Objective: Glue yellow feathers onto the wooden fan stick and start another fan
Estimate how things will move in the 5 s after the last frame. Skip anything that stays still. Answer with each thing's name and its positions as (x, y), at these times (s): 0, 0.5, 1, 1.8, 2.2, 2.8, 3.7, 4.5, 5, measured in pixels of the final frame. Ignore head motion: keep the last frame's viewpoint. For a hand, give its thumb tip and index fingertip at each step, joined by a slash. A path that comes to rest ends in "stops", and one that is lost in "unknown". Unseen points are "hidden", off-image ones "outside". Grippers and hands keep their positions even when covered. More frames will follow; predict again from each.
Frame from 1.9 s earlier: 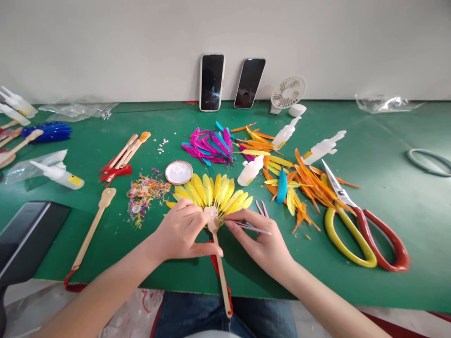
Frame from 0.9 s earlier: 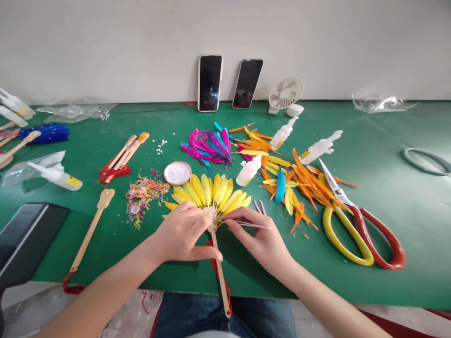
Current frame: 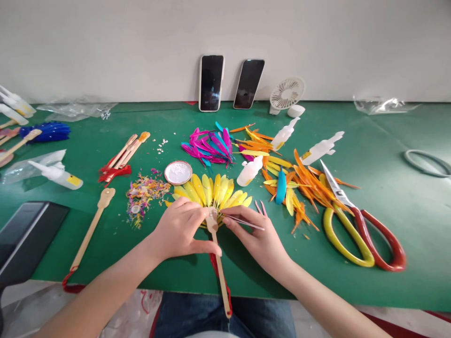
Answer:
yellow feather fan with wooden handle: (211, 218) (211, 218) (211, 218) (211, 218) (211, 218) (211, 218) (211, 218) (209, 218) (209, 229)
pink metal tweezers: (242, 222) (243, 221) (244, 229) (242, 229) (242, 229) (240, 226) (243, 224) (292, 216) (309, 223)
left hand: (225, 258)/(211, 217) (225, 258)/(213, 217) (225, 260)/(214, 223) (226, 260)/(214, 226) (225, 264)/(213, 226) (222, 252)/(211, 216) (223, 255)/(213, 216) (232, 290)/(228, 278) (241, 325)/(231, 307)
right hand: (224, 219)/(220, 216) (224, 218)/(221, 216) (227, 223)/(221, 225) (224, 223)/(220, 224) (224, 223)/(220, 224) (222, 221)/(218, 218) (225, 219)/(222, 217) (279, 203)/(266, 199) (298, 207)/(283, 198)

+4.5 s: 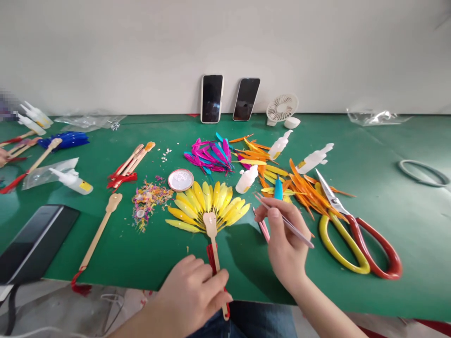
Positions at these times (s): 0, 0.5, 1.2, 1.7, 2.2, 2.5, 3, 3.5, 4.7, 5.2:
yellow feather fan with wooden handle: (210, 223) (210, 234) (208, 197) (210, 230) (215, 229) (224, 245) stops
pink metal tweezers: (284, 221) (298, 227) (264, 237) (276, 202) (262, 179) (287, 179) (308, 189) (261, 204) (276, 206) (273, 217)
small round dish with white contents: (180, 179) (180, 179) (180, 179) (180, 179) (180, 179) (180, 179) (181, 174) (222, 200) (219, 207) (220, 213)
left hand: (230, 290)/(227, 279) (238, 323)/(230, 307) (229, 260)/(226, 260) (228, 299)/(222, 306) (245, 307)/(236, 288) (184, 204)/(184, 195) (187, 186)/(183, 158) (230, 225)/(228, 177) (206, 183)/(232, 182) (209, 185)/(243, 193)
right hand: (272, 208)/(261, 205) (288, 212)/(275, 204) (248, 221)/(235, 216) (254, 195)/(258, 181) (244, 182)/(251, 176) (258, 180)/(281, 169) (291, 176)/(303, 167) (246, 196)/(242, 191) (259, 196)/(258, 186) (244, 213)/(241, 210)

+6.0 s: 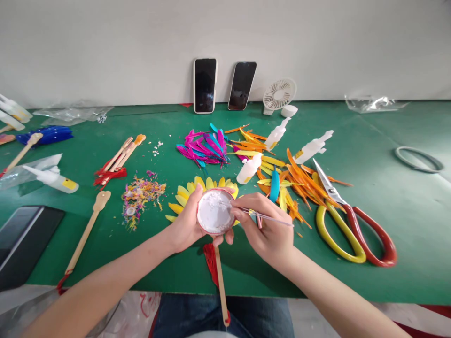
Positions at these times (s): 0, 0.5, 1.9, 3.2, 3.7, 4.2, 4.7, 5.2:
pink metal tweezers: (261, 215) (260, 214) (266, 192) (263, 208) (261, 211) (261, 212) (260, 211) (257, 209)
small round dish with white contents: (216, 211) (216, 211) (211, 204) (209, 201) (214, 208) (216, 210) (213, 206) (205, 197)
left hand: (203, 181)/(240, 191) (203, 182)/(238, 189) (200, 177)/(231, 180) (199, 176)/(230, 182) (207, 183)/(236, 191) (207, 184)/(240, 194) (204, 180)/(236, 189) (192, 174)/(224, 176)
right hand: (236, 209)/(231, 209) (236, 208)/(231, 208) (246, 191)/(240, 192) (240, 206)/(237, 211) (237, 207)/(231, 207) stops

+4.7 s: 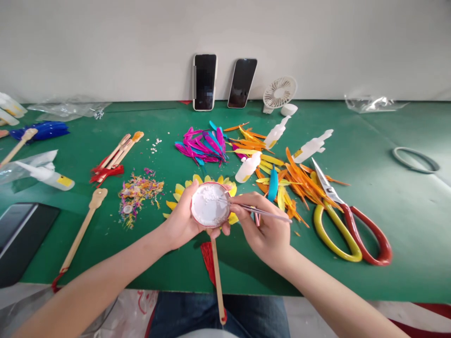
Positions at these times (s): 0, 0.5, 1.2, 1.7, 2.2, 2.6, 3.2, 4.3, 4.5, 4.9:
pink metal tweezers: (258, 210) (255, 208) (259, 194) (246, 211) (237, 222) (237, 216) (238, 215) (234, 207) stops
small round dish with white contents: (211, 205) (203, 196) (197, 189) (180, 180) (185, 185) (186, 190) (182, 202) (188, 205) (175, 199) (175, 199)
left hand: (202, 178)/(234, 188) (190, 172)/(222, 175) (183, 167)/(209, 170) (165, 158)/(188, 158) (170, 163)/(193, 162) (174, 167)/(191, 168) (178, 179)/(185, 179) (204, 206)/(207, 205) (217, 239)/(216, 220) (220, 249)/(220, 224)
right hand: (234, 205)/(229, 205) (233, 205)/(227, 205) (241, 194)/(236, 202) (229, 211)/(227, 221) (222, 221)/(219, 226) (224, 216)/(221, 221) (224, 216)/(220, 220) (222, 212)/(217, 217) stops

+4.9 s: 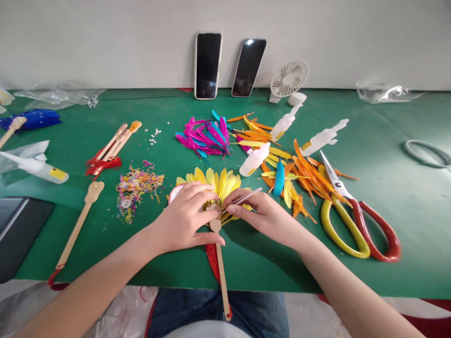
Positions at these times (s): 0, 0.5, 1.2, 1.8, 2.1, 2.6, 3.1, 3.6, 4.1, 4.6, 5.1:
left hand: (224, 246)/(223, 220) (224, 244)/(221, 215) (225, 250)/(221, 217) stops

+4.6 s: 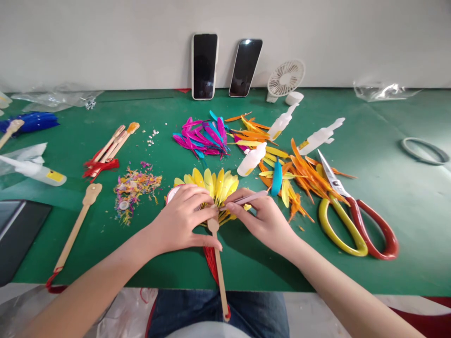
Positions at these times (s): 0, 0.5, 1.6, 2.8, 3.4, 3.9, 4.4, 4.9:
left hand: (224, 252)/(217, 216) (224, 254)/(216, 217) (225, 251)/(214, 214) (224, 242)/(216, 211) (221, 228)/(216, 209) (216, 217)/(215, 212) (217, 220)/(214, 210) (221, 234)/(215, 214)

